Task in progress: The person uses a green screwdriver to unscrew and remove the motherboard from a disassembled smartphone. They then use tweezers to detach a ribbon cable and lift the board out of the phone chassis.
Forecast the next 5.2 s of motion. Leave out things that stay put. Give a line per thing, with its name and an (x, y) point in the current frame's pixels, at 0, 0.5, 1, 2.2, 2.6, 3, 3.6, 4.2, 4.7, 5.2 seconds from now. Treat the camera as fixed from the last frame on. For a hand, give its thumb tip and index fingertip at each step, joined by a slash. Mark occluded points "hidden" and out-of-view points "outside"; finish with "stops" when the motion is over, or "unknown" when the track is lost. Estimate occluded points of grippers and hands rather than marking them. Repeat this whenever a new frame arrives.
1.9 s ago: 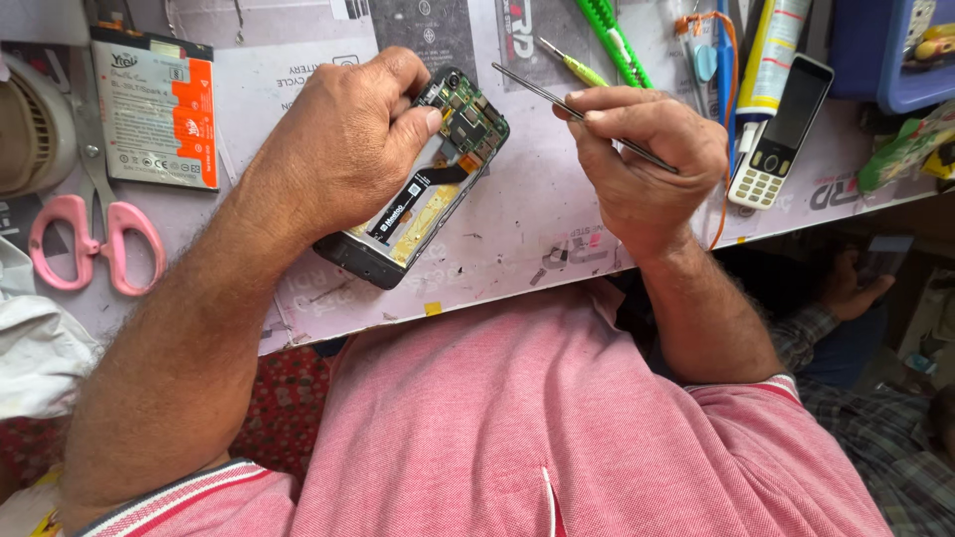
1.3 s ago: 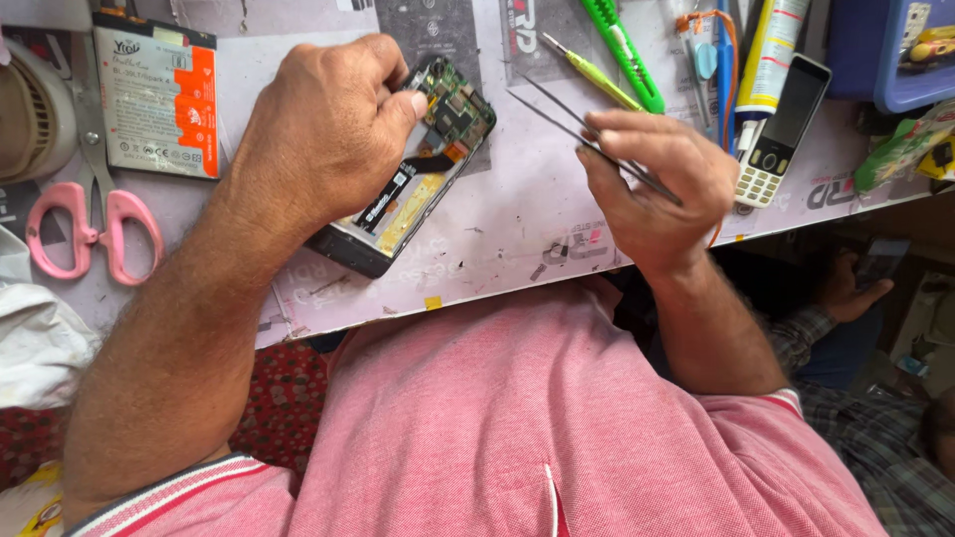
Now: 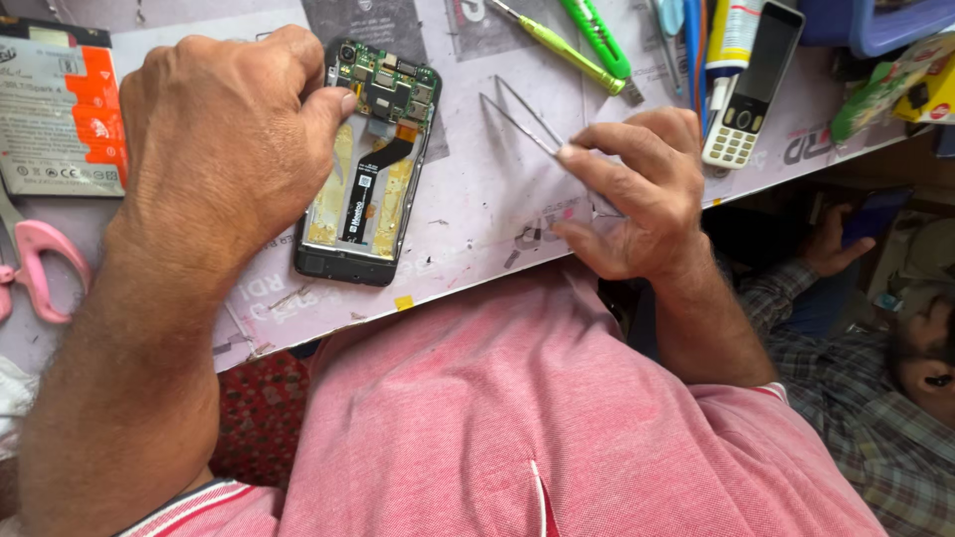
metal tweezers: (555, 146) (524, 62) (524, 62) (524, 62) (524, 62) (524, 62) hidden hidden hidden hidden
green utility knife: (595, 33) (611, 6) (546, 105) (572, 107) (570, 101) (571, 98) (485, 57) (451, 70) stops
black smartphone chassis: (370, 164) (369, 150) (344, 170) (343, 165) (340, 160) (341, 157) (346, 171) (351, 181) stops
green phone motherboard: (386, 85) (390, 66) (377, 79) (388, 78) (386, 75) (385, 72) (385, 80) (382, 80) (372, 68) (371, 65)
left hand: (353, 98)/(310, 89) (353, 98)/(317, 74) (347, 128)/(328, 72) (342, 122)/(338, 107) (341, 121)/(340, 101) (345, 121)/(337, 106) (348, 119)/(340, 104) (366, 118)/(348, 105) (364, 117)/(345, 101) (359, 111)/(345, 101)
right hand: (547, 217)/(568, 150) (621, 26)/(630, 3) (533, 152)/(571, 133) (531, 128)/(524, 117) (529, 126)/(522, 111) (541, 123)/(528, 109) (433, 118)/(446, 58) (406, 121)/(412, 56) (414, 121)/(422, 49) (410, 120)/(413, 34)

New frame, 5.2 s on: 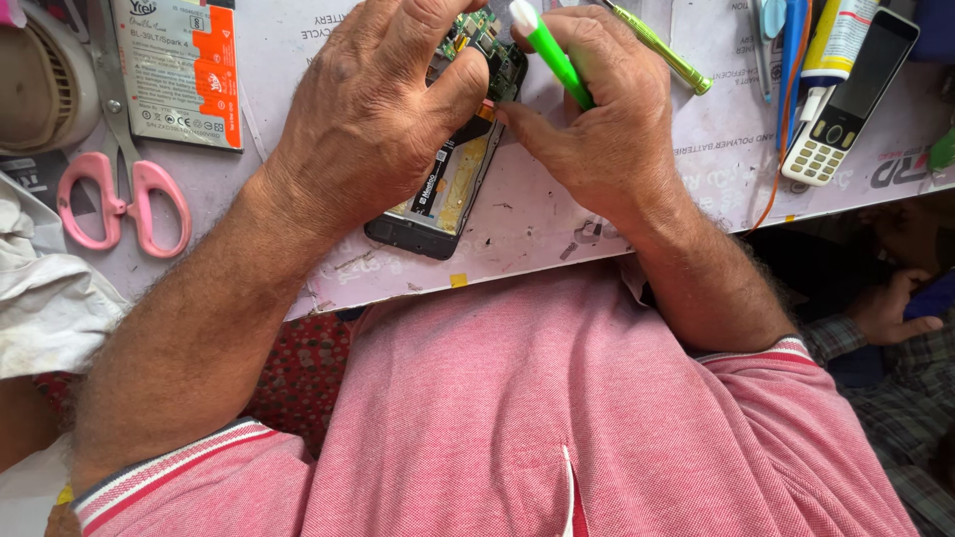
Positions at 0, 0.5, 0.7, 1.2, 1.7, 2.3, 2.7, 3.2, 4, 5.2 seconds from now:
green utility knife: (558, 63) (570, 62) (592, 48) (625, 51) (631, 57) (633, 68) (715, 77) (715, 78) (733, 133) (642, 116)
green phone motherboard: (483, 52) (492, 60) (492, 57) (504, 57) (498, 64) (497, 86) (473, 110) (466, 107) (458, 115) (472, 114)
left hand: (463, 95)/(453, 84) (466, 80)/(475, 31) (467, 78)/(478, 26) (457, 127)/(468, 63) (477, 130)/(451, 68) (488, 158)/(487, 58) (463, 163)/(499, 52) (450, 176)/(483, 51) (434, 182)/(463, 43) (457, 181)/(496, 58)
right hand: (503, 110)/(527, 27) (503, 110)/(526, 24) (529, 92)/(543, 13) (544, 80)/(566, 28) (540, 94)/(543, 70) (521, 123)/(536, 67) (638, 84)/(581, 93) (643, 85)/(588, 85) (693, 136)/(631, 100) (529, 114)/(562, 61)

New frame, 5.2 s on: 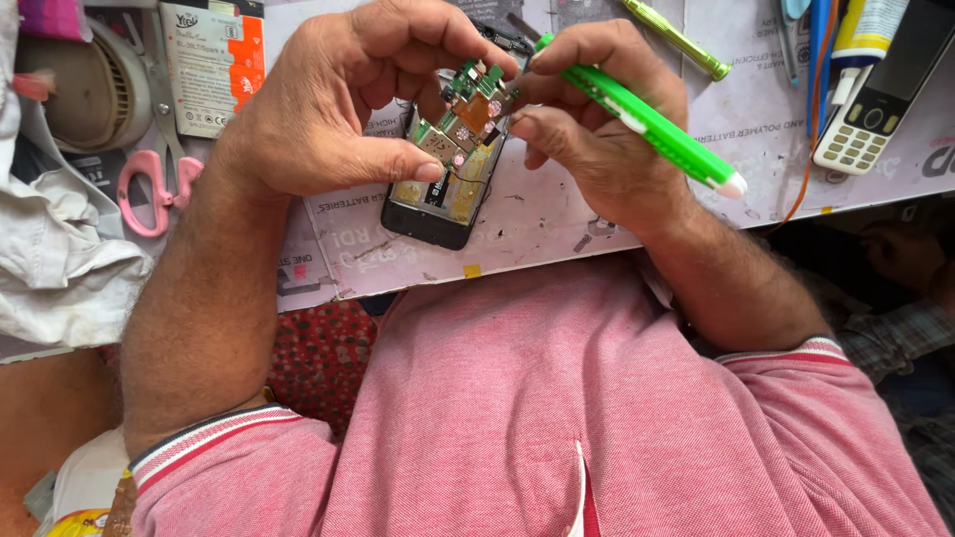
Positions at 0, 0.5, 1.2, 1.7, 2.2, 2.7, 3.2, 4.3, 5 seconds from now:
green utility knife: (634, 113) (653, 101) (645, 104) (633, 110) (639, 107) (634, 99) (635, 98) (631, 91) (668, 95)
green phone motherboard: (464, 116) (475, 113) (472, 123) (471, 129) (466, 127) (468, 124) (459, 123) (460, 118) (422, 79)
left hand: (445, 178)/(481, 63) (440, 179)/(480, 13) (457, 145)/(480, 99) (455, 147)/(474, 107) (450, 146)/(469, 105) (440, 152)/(462, 122) (432, 128)/(460, 118) (429, 138)/(463, 113) (394, 102)/(394, 105)
right hand: (524, 116)/(553, 64) (527, 114)/(566, 63) (521, 120)/(559, 65) (517, 123)/(553, 63) (522, 111)/(553, 66) (520, 96)/(550, 56) (513, 91)/(547, 56) (516, 89)/(548, 38) (569, 58)/(614, 20)

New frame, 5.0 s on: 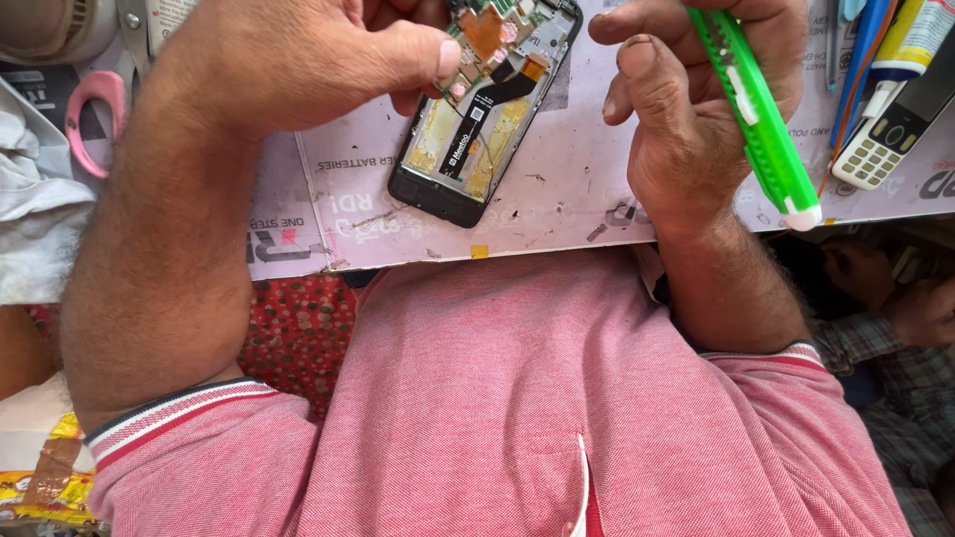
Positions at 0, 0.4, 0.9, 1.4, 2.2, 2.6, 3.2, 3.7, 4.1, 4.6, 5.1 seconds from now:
green utility knife: (742, 92) (739, 92) (689, 125) (641, 203) (597, 193) (597, 190) (601, 172) (661, 163) (610, 235) (572, 193) (616, 128)
black smartphone chassis: (483, 113) (483, 113) (483, 113) (483, 113) (483, 113) (483, 113) (483, 113) (483, 113) (483, 113) (493, 87) outside
green phone motherboard: (482, 37) (488, 44) (487, 46) (487, 45) (482, 35) (481, 36) (483, 30) (492, 10) outside outside (524, 14)
left hand: (448, 59)/(443, 64) (466, 75)/(497, 42) (464, 75)/(487, 30) (464, 87)/(492, 61) (461, 79)/(487, 43) (454, 81)/(486, 25) (463, 77)/(485, 32) (464, 56)/(494, 6) (466, 20)/(456, 22) (468, 6)/(461, 14) (495, 60)/(534, 2)
right hand: (642, 38)/(698, 4) (692, 51)/(692, 2) (668, 92)/(655, 27) (606, 161)/(610, 132) (585, 145)/(596, 119) (578, 146)/(590, 127) (589, 131)/(588, 111) (641, 121)/(643, 101) (548, 193)/(582, 146) (496, 177)/(542, 105) (597, 120)/(576, 71)

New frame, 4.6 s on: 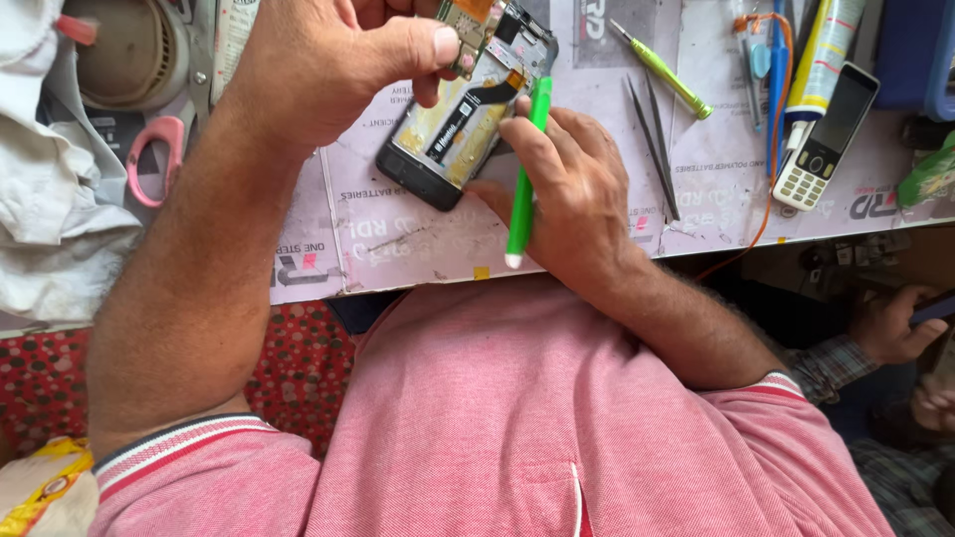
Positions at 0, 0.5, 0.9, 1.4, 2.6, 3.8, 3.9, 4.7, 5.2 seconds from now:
green utility knife: (530, 161) (562, 117) (531, 107) stops
black smartphone chassis: (467, 107) (445, 35) stops
green phone motherboard: (469, 21) (489, 50) (497, 71) (503, 82) (493, 89) (506, 80) (521, 73) (513, 111) (512, 117)
left hand: (447, 42)/(442, 49) (468, 85)/(496, 43) (472, 102)/(497, 65) (479, 104)/(498, 78) (442, 88)/(485, 69) (455, 96)/(487, 68) (456, 89)/(490, 43) (475, 107)/(496, 80) (479, 113)/(495, 87)
right hand: (472, 188)/(507, 122) (554, 143)/(533, 102) (580, 129)/(563, 92) (534, 83)/(531, 44) (543, 91)/(535, 44) (545, 96)/(546, 41) (550, 83)/(560, 46) (550, 115)/(555, 79) (552, 120)/(549, 92)

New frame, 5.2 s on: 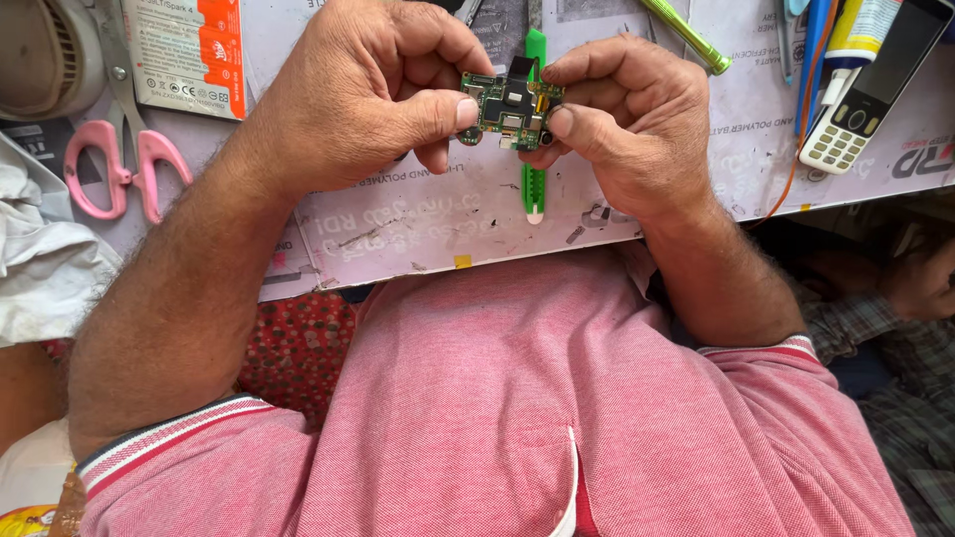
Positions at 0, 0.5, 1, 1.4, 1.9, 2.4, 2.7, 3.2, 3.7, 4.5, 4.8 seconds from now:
green phone motherboard: (510, 110) (511, 119) (536, 133) (562, 137) (550, 119) (543, 120) (540, 116) (537, 114) (535, 112) (524, 110) (523, 110)
left hand: (470, 112)/(489, 78) (472, 116)/(492, 97) (488, 148)/(507, 117) (494, 143)/(521, 125) (501, 127)/(511, 96) (495, 124)/(512, 87) (493, 120)/(510, 77) (497, 117)/(509, 73) (495, 109)/(509, 70) (476, 110)/(488, 72) (481, 99)/(500, 71)
right hand: (558, 110)/(555, 75) (551, 125)/(554, 72) (558, 129)/(578, 122) (554, 133)/(594, 123) (552, 140)/(598, 87) (568, 163)/(587, 81) (582, 150)/(586, 81) (588, 119)/(576, 80) (590, 123)/(578, 76) (560, 150)/(561, 76) (551, 154)/(559, 80)

